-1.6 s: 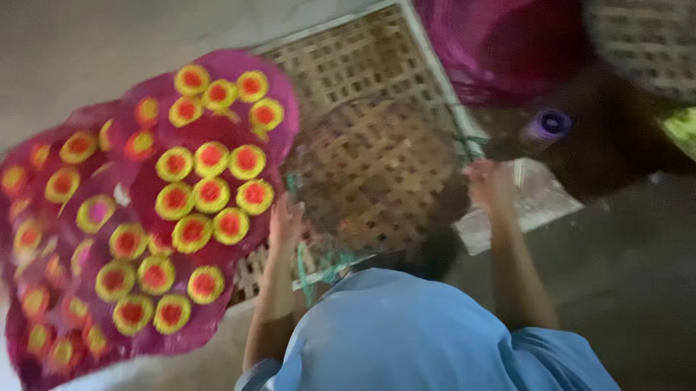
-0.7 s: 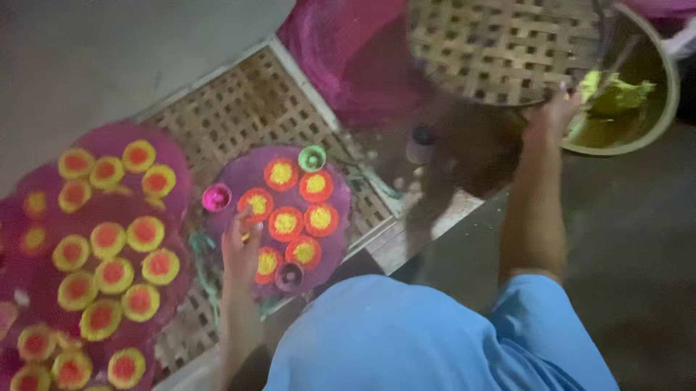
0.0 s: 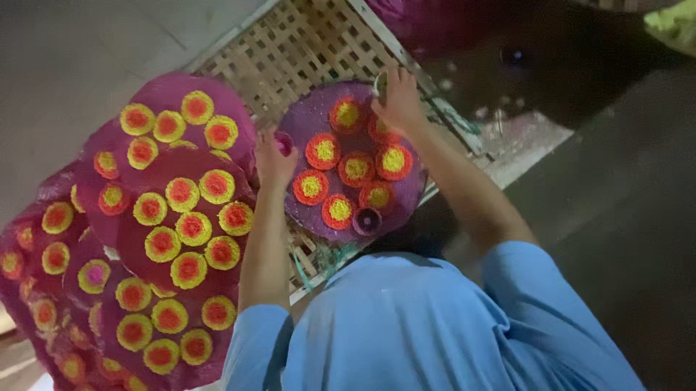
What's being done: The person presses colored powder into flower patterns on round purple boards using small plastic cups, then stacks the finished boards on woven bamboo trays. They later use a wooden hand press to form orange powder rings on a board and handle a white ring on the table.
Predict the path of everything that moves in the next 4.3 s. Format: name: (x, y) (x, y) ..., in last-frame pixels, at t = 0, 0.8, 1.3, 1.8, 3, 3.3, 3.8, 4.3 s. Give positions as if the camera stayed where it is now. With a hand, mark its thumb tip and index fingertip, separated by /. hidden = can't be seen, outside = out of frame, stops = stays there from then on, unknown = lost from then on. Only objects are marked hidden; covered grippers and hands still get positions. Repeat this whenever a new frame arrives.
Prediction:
purple mesh sheet with red-rimmed dough flowers: (353, 165) (353, 165) (353, 165) (353, 155) (195, 232) (223, 247) (219, 249) (238, 239)
stack of colorful plastic cups: (513, 63) (513, 63) (506, 61) (527, 44) (527, 44) (527, 44) (522, 54) (474, 61)
light green plastic cup: (384, 86) (403, 184) (521, 34) (539, 27) (539, 27) (539, 27) (537, 34) (464, 59)
pink plastic cup: (281, 144) (390, 184) hidden hidden hidden hidden hidden hidden
left hand: (296, 145)/(273, 122) (399, 211)/(379, 151) (307, 182)/(285, 164) (293, 170)/(276, 155) (149, 232)/(135, 216) (157, 258)/(151, 250) (281, 165)/(260, 147) (286, 152)/(272, 149)
right hand: (374, 106)/(385, 70) (392, 203)/(396, 157) (500, 57)/(538, 11) (423, 128)/(427, 114) (313, 181)/(315, 177) (386, 179)/(388, 172) (561, 14)/(552, 37) (463, 55)/(501, 57)

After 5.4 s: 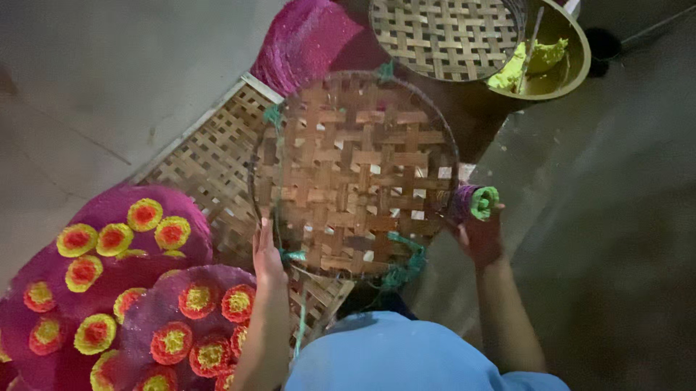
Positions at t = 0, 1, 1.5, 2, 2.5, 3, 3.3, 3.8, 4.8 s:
round bamboo tray with green strings: (355, 176) (364, 188) (376, 175) (374, 170) (364, 163) (365, 154) (373, 148) (387, 142) (380, 156)
stack of colorful plastic cups: (474, 203) (474, 199) (487, 186) (478, 178) (460, 173) (457, 158) (461, 150) (466, 156) hidden
light green plastic cup: (484, 202) (479, 199) (492, 186) (483, 176) (464, 171) (462, 155) (466, 147) (471, 153) hidden
left hand: (263, 223)/(267, 216) (272, 226)/(273, 219) (287, 213)/(296, 207) (284, 213)/(289, 206) (281, 212)/(286, 206) (284, 204)/(289, 201) (289, 198)/(297, 194) (309, 193)/(315, 187) (299, 202)/(312, 195)
right hand: (503, 205)/(462, 185) (493, 202)/(465, 187) (505, 188)/(477, 177) (497, 177)/(470, 169) (472, 171)/(449, 169) (472, 156)/(441, 159) (475, 148)/(447, 149) (476, 150)/(447, 150) (451, 180)/(433, 182)

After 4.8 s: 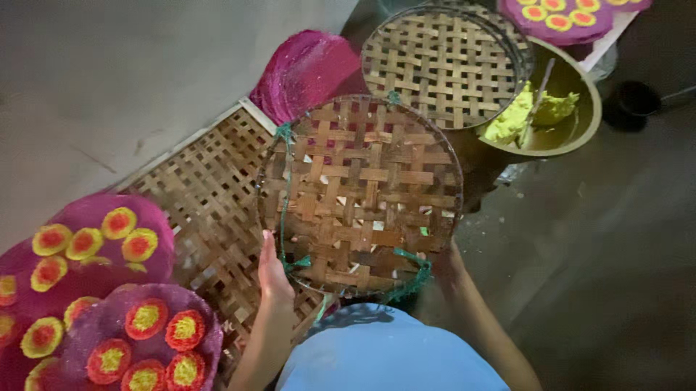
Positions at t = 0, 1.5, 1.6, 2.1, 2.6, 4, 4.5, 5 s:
round bamboo tray with green strings: (360, 198) (381, 201) (381, 202) (380, 205) (396, 185) (457, 8) (520, 83) (523, 27)
stack of colorful plastic cups: hidden hidden hidden hidden (473, 240) (531, 50) (429, 44) (451, 34)
light green plastic cup: hidden hidden hidden hidden (489, 238) (571, 25) hidden hidden
left hand: (265, 235)/(282, 229) (283, 232)/(300, 225) (283, 233)/(300, 227) (282, 234)/(301, 232) (292, 220)/(299, 213) (472, 85)/(449, 88) (598, 133)/(564, 145) (556, 105)/(534, 105)
right hand: (442, 231)/(424, 230) (457, 241)/(444, 238) (464, 240)/(447, 236) (461, 241)/(446, 233) (496, 239)/(459, 236) (557, 35)/(539, 27) (435, 52)/(424, 24) outside

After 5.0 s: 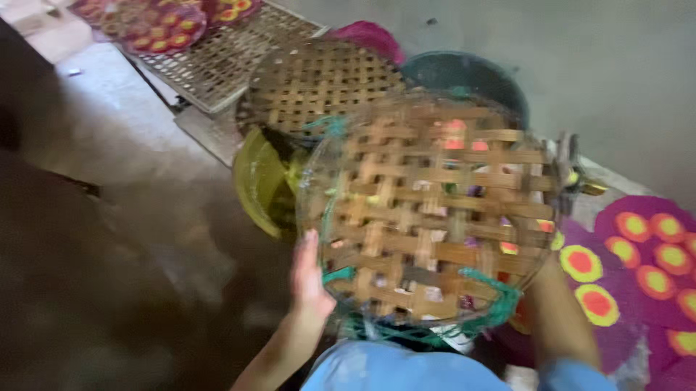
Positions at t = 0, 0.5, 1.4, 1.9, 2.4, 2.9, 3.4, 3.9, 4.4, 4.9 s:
round bamboo tray with green strings: (430, 212) (636, 359) outside outside (531, 342) (556, 314) (537, 322) (525, 309) stops
purple mesh sheet with yellow-rimmed dough flowers: (582, 285) (569, 289) (549, 297) (554, 291) (566, 349) (563, 310) stops
left hand: (306, 239)/(319, 229) (450, 286)/(463, 282) (548, 381)/(559, 371) (592, 337)/(593, 329) outside (460, 303)/(470, 313) (438, 321)/(446, 310) (433, 314)/(429, 299) (434, 301)/(425, 284) (432, 299)/(428, 286)
right hand: (516, 161)/(514, 145) outside outside outside outside outside outside (649, 332)/(656, 310) outside outside

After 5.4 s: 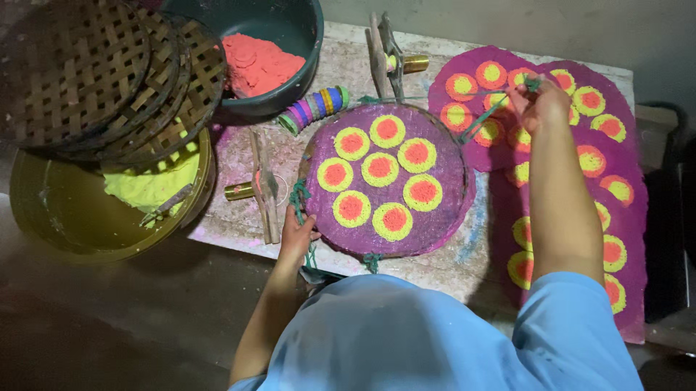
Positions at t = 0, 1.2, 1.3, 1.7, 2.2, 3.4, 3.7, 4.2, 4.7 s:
round woven bamboo tray: (71, 71) (71, 71) (71, 71) (71, 71) (71, 71) (71, 71) (71, 71) (71, 71) (63, 50)
dark blue plastic cup: hidden hidden hidden hidden (374, 92) (338, 216) (338, 215) (336, 200) hidden
amber plastic cup: hidden hidden hidden hidden (385, 85) (410, 203) (485, 190) (480, 179) (480, 179)
orange plastic cup: hidden hidden hidden (340, 97) (369, 96) stops
left hand: (314, 214)/(306, 201) (260, 226)/(253, 202) (256, 226)/(249, 204) (271, 211)/(270, 190) (280, 226)/(278, 207) (343, 241)/(326, 198) (345, 238)/(327, 195) (60, 150)/(28, 147) (12, 91)/outside
right hand: (547, 66)/(530, 66) (324, 110)/(325, 82) (323, 102)/(333, 80) (329, 95)/(343, 79) (388, 84)/(383, 76) (417, 192)/(414, 185) (500, 188)/(498, 183) (317, 139)/(313, 127) (264, 166)/(257, 157)

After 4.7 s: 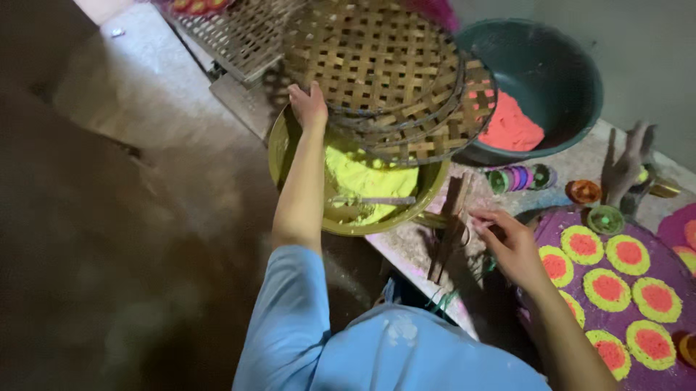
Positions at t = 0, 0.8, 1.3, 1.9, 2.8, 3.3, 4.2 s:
round woven bamboo tray: (370, 56) (600, 306) (590, 327) stops
purple mesh sheet with yellow-rimmed dough flowers: outside outside outside outside outside (628, 325) (619, 326)
left hand: (317, 71)/(288, 72) (498, 244)/(499, 230) (499, 260)/(495, 228) outside outside (540, 260)/(529, 251) (505, 252)/(508, 233)
right hand: (479, 228)/(473, 214) outside outside outside outside outside outside

